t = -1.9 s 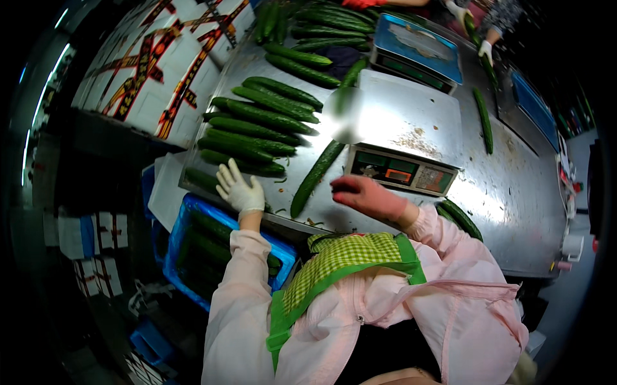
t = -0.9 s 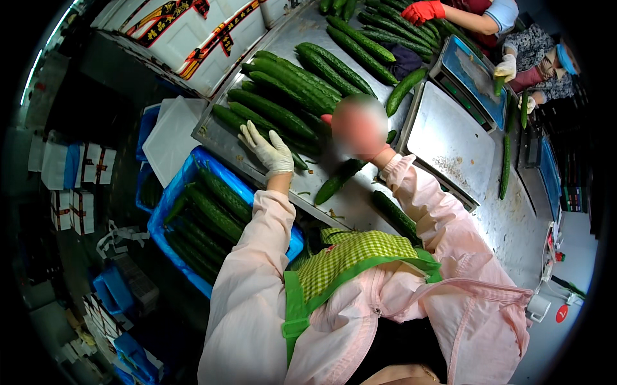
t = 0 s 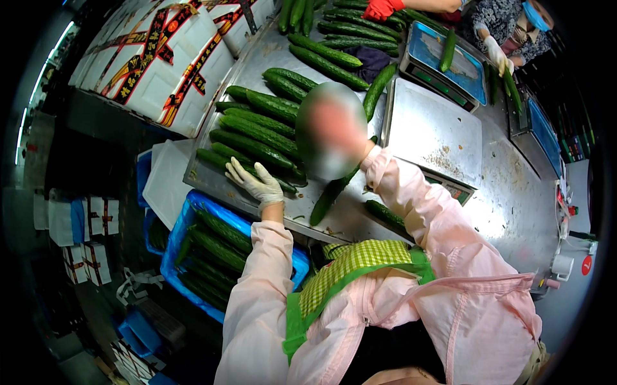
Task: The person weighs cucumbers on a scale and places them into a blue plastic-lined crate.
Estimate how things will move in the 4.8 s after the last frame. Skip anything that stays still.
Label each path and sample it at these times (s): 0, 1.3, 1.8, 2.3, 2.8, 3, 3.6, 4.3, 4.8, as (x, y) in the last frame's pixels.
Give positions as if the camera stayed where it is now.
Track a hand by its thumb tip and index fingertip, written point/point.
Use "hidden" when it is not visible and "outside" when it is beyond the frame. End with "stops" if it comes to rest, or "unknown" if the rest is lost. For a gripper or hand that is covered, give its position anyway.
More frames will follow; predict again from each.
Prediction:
thick green cucumber: (280, 109) (263, 137) (272, 127) (284, 119) (283, 117) (282, 118) (285, 118) (287, 119) (293, 118)
right hand: (318, 129)/(308, 115) (284, 160)/(279, 151) (290, 153)/(285, 148) (296, 137)/(299, 124) (299, 139)/(308, 124) (298, 140)/(307, 121) (298, 141)/(308, 122) (296, 141)/(307, 119) (275, 158)/(283, 130)

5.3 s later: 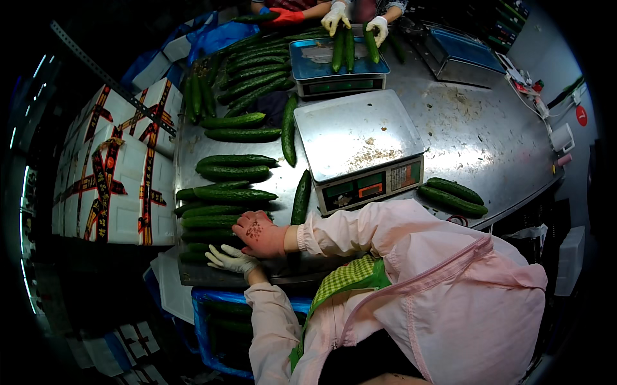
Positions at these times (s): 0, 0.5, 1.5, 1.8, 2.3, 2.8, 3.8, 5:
long ridged cucumber: hidden hidden hidden hidden (420, 122) (420, 122) (426, 82) (355, 123)

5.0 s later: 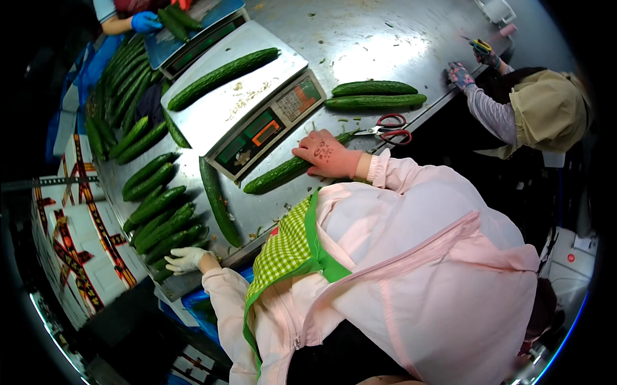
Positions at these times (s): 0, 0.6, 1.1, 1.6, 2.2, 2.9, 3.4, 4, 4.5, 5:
long cucumber with thin stem: (295, 167) (234, 96) (277, 189) (295, 173) (279, 185) stops
thick green cucumber: (157, 205) (157, 205) (157, 205) (157, 201) (165, 209) (189, 262) (197, 265) (200, 264) (200, 264) hidden
slender green cucumber: hidden hidden (136, 217) (136, 217) (136, 217) (140, 210) (147, 212) (154, 206) stops
slightly curved green cucumber: hidden hidden hidden hidden hidden (161, 217) (161, 217) (154, 220) (141, 198) (147, 197)
left hand: (171, 250)/(165, 255) (173, 247)/(168, 252) (177, 248)/(168, 259) (154, 191)/(145, 189) (176, 215)/(161, 199) (194, 268)/(178, 255) (202, 263)/(180, 260) (189, 258)/(174, 269) (188, 261)/(176, 271) (187, 258)/(174, 274)
right hand: (311, 172)/(300, 155) (258, 98)/(239, 82) (303, 180)/(281, 168) (315, 174)/(296, 159) (254, 174)/(231, 162) (164, 195)/(175, 182) (161, 194)/(172, 173) (165, 217)/(178, 198) (155, 197)/(146, 184) (181, 246)/(181, 227)

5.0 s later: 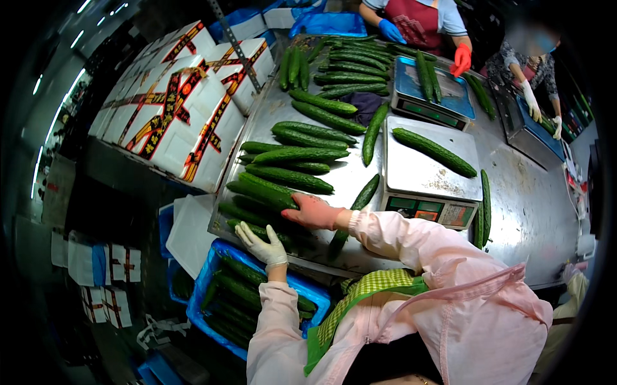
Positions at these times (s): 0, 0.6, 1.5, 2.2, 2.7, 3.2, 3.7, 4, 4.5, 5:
large dark cucumber: (273, 197) (318, 236) (405, 207) (298, 195) (270, 216) (255, 227) stops
cucumber with yellow blossom tip: hidden hidden hidden hidden (264, 289) (256, 280) (258, 270) (246, 298) (252, 303) (250, 319)
left hand: (268, 225)/(242, 222) (292, 235)/(295, 218) (347, 204)/(341, 185) (276, 263)/(284, 267) (258, 331)/(247, 336) (283, 279)/(253, 294) (285, 277)/(256, 288) (269, 302)/(257, 302) (270, 309)/(248, 313) (260, 315)/(247, 324)
right hand: (284, 215)/(294, 202) (350, 254)/(349, 234) (431, 224)/(432, 199) (335, 206)/(336, 186) (314, 212)/(309, 193) (310, 303)/(300, 291) (309, 294)/(298, 291) (289, 315)/(282, 310) (287, 313)/(276, 292) (291, 303)/(275, 286)

